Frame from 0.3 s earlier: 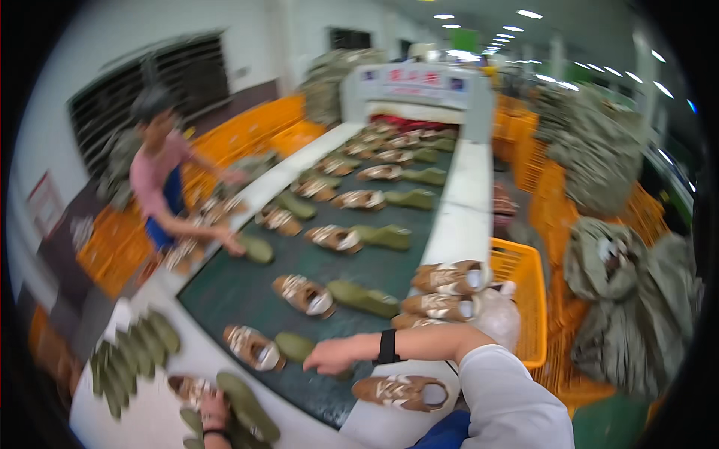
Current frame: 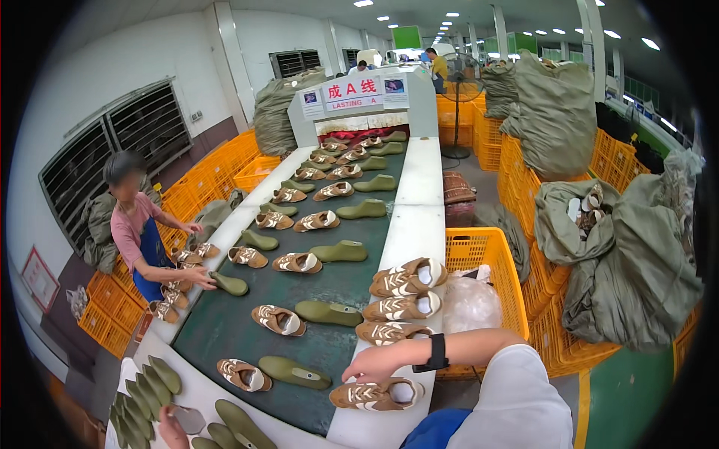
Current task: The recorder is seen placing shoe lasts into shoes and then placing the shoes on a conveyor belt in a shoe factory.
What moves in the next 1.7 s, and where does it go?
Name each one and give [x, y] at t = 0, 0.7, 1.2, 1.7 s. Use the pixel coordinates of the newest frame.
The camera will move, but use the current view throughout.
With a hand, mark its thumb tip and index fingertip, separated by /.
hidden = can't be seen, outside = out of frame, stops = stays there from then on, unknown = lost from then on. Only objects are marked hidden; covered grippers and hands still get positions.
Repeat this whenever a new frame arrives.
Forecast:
brown sneaker with white laces: [187, 420] [379, 430] [362, 415] [366, 401]
brown sneaker with white laces: [376, 394] [376, 394] [376, 394] [377, 365]
left hand: [171, 417]/[171, 415] [298, 445]/[315, 442] outside outside/[341, 448]
right hand: [357, 383]/[344, 382] [403, 399]/[387, 408] [399, 429]/[378, 434] [407, 377]/[394, 373]

